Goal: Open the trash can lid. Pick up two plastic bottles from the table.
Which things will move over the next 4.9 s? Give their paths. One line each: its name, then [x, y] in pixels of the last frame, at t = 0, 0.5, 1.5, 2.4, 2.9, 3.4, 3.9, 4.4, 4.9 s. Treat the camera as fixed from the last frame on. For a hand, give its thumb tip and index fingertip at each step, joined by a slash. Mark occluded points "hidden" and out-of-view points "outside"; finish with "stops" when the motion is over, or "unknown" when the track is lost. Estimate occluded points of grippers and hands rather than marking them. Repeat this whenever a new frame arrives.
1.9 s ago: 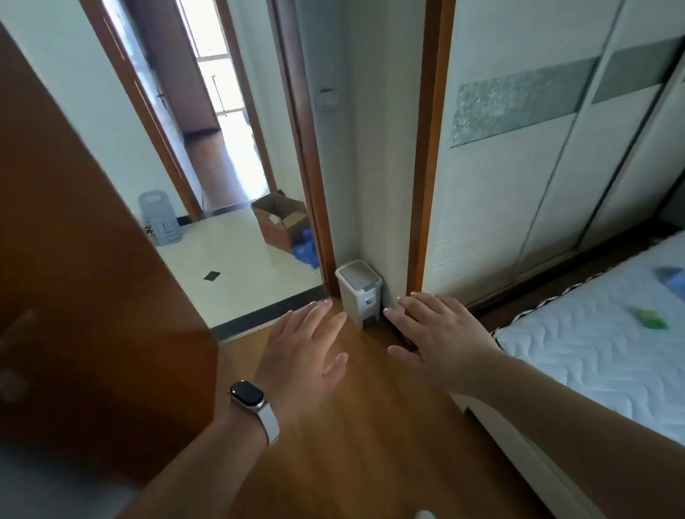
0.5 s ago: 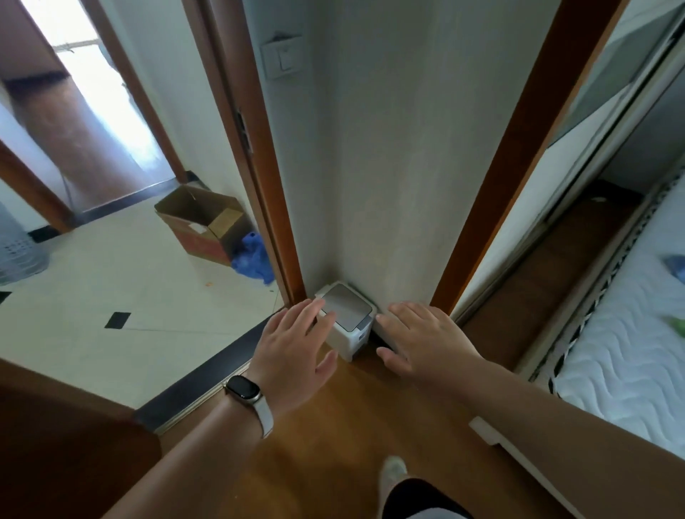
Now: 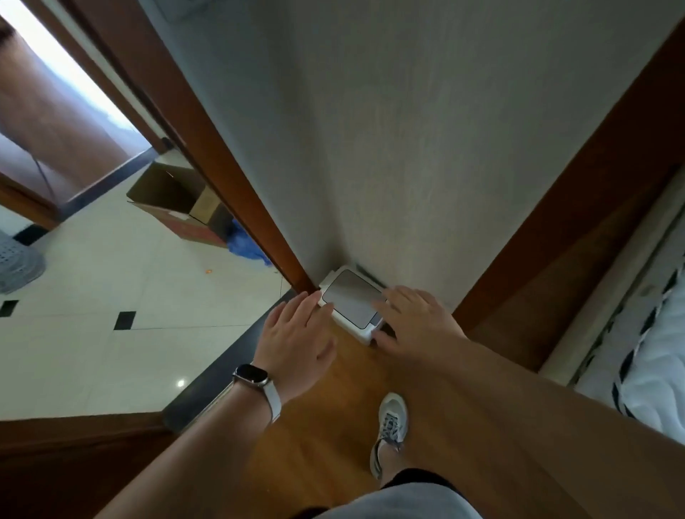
gray trash can lid: [352, 296] [352, 296] [352, 296] [335, 270] [314, 245] hidden hidden hidden hidden
left hand: [330, 347]/[327, 315] [332, 289]/[330, 266] [360, 323]/[363, 308] [331, 279]/[331, 268] [311, 267]/[317, 249] [316, 265]/[333, 233] outside/[637, 511] unknown
right hand: [374, 329]/[380, 309] [377, 290]/[380, 275] [371, 326]/[378, 316] [360, 302]/[368, 295] [333, 278]/[346, 268] [336, 289]/[366, 271] outside unknown

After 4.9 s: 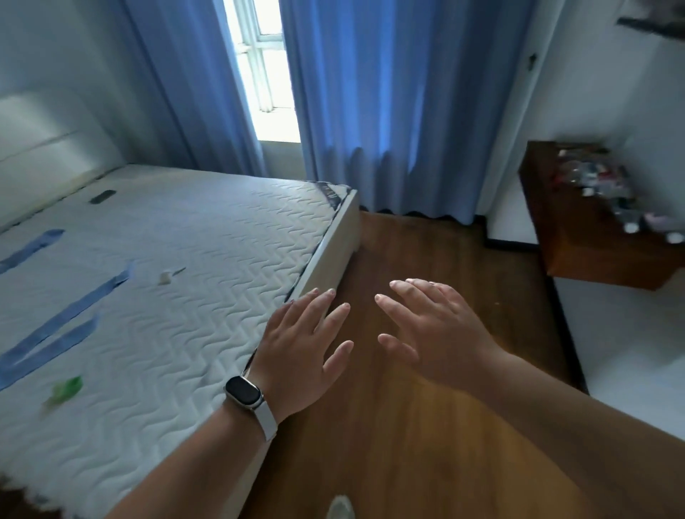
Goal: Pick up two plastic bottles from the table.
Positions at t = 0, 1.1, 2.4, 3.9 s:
left hand: [347, 340]/[341, 308] [474, 166]/[473, 156] [557, 144]/[567, 141] [620, 186]/[613, 182]
right hand: [384, 334]/[388, 302] [498, 169]/[507, 162] [576, 147]/[596, 151] [612, 199]/[633, 204]

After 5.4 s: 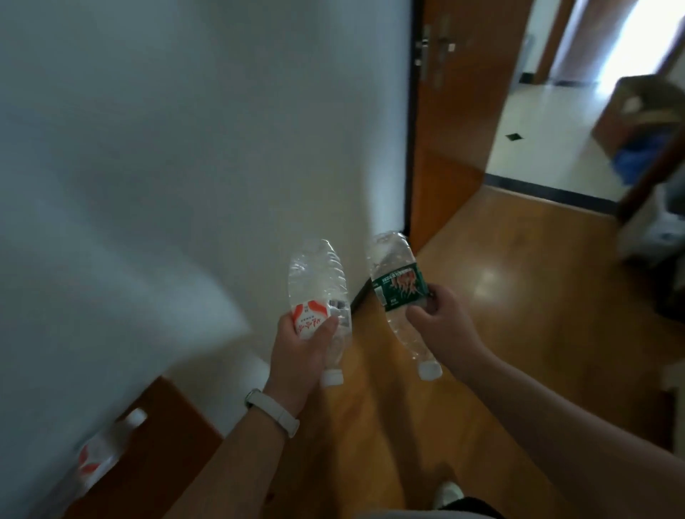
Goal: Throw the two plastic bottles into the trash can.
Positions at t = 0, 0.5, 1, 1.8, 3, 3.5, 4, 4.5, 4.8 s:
clear bottle with white and orange label: [319, 305] [474, 220] [480, 141] [585, 104] outside outside outside [682, 185] [682, 187]
clear bottle with green label: [402, 297] [550, 246] [544, 160] [642, 122] outside outside outside outside outside
left hand: [335, 314]/[317, 311] [482, 236]/[460, 236] [488, 153]/[475, 154] [589, 114]/[572, 116] outside outside outside [684, 190]/[679, 189] [684, 188]/[680, 190]
right hand: [407, 307]/[411, 288] [554, 260]/[557, 246] [544, 169]/[557, 161] [641, 127]/[656, 125] outside outside outside outside outside

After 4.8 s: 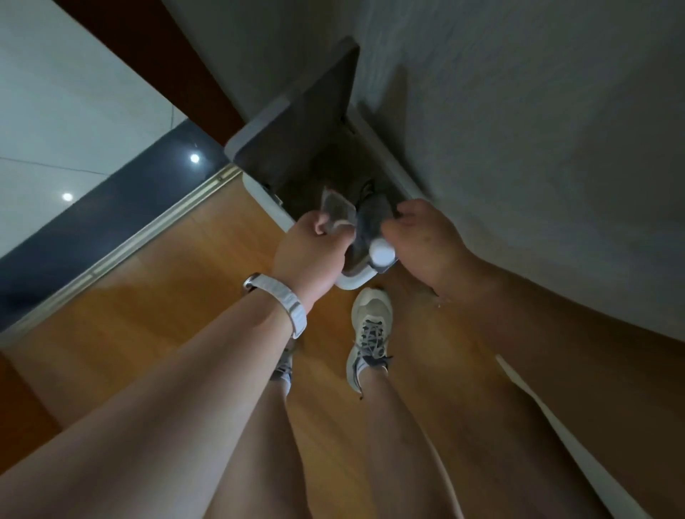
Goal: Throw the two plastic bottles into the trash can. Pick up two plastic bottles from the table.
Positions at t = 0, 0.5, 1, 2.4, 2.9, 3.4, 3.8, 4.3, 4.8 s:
clear bottle with white and orange label: [337, 214] [254, 155] hidden hidden hidden hidden hidden hidden hidden
clear bottle with green label: [374, 223] [321, 167] hidden hidden hidden hidden hidden hidden hidden
left hand: [345, 224]/[339, 215] [278, 283]/[274, 199] unknown
right hand: [386, 223]/[392, 213] [424, 194]/[441, 152] unknown

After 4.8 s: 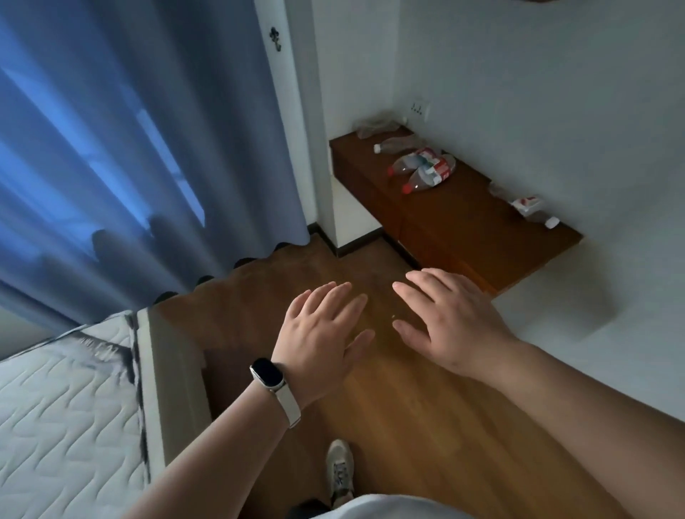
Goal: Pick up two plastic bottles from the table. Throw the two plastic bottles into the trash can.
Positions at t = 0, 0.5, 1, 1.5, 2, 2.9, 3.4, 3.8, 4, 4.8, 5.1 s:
red-capped bottle with red label: [429, 174] [429, 174] [429, 174] [429, 174] [431, 176] [446, 185] [517, 198] [594, 275] [627, 329] outside outside
crumpled clear bottle with white and orange label: [523, 204] [523, 204] [523, 204] [523, 204] [518, 205] [496, 201] [565, 230] [633, 346] [657, 420] outside outside
left hand: [369, 328]/[361, 301] [376, 231]/[378, 211] [425, 179]/[424, 171] [449, 160]/[448, 152] [432, 170]/[425, 165] [449, 171]/[445, 172] [520, 181]/[523, 178] [598, 260]/[607, 258] [631, 312]/[646, 312] outside outside
right hand: [398, 320]/[403, 290] [405, 230]/[416, 216] [447, 173]/[454, 165] [491, 161]/[496, 157] [510, 198]/[525, 187] [487, 188]/[495, 189] [556, 203]/[576, 211] [624, 311]/[655, 331] [653, 384]/[684, 414] outside outside

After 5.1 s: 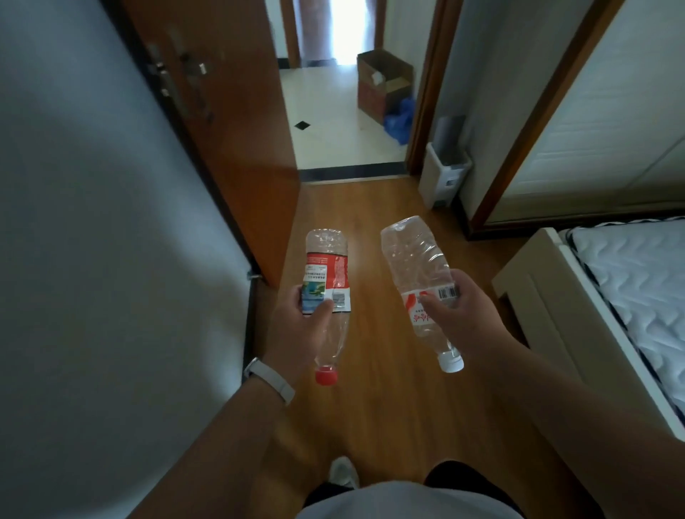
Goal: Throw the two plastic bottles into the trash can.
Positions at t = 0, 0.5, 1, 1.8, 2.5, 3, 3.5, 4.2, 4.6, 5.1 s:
red-capped bottle with red label: [326, 299] [423, 192] [459, 131] [404, 66] [442, 47] [456, 54] [454, 101] [449, 143] [449, 143] hidden
crumpled clear bottle with white and orange label: [424, 289] [493, 194] [519, 150] [458, 65] [489, 61] [488, 74] [472, 107] [457, 115] [457, 115] hidden
left hand: [333, 298]/[321, 289] [428, 194]/[419, 186] [463, 134]/[455, 127] [406, 68]/[401, 67] [446, 48]/[441, 45] [462, 56]/[458, 53] [458, 104]/[459, 100] [448, 151]/[446, 148] [453, 119]/[454, 119] [467, 68]/[473, 68]
right hand: [419, 290]/[430, 276] [492, 193]/[499, 187] [519, 148]/[524, 147] [456, 67]/[466, 70] [491, 62]/[498, 66] [492, 75]/[494, 78] [474, 111]/[477, 113] [451, 152]/[454, 153] [465, 114]/[467, 120] [478, 61]/[485, 69]

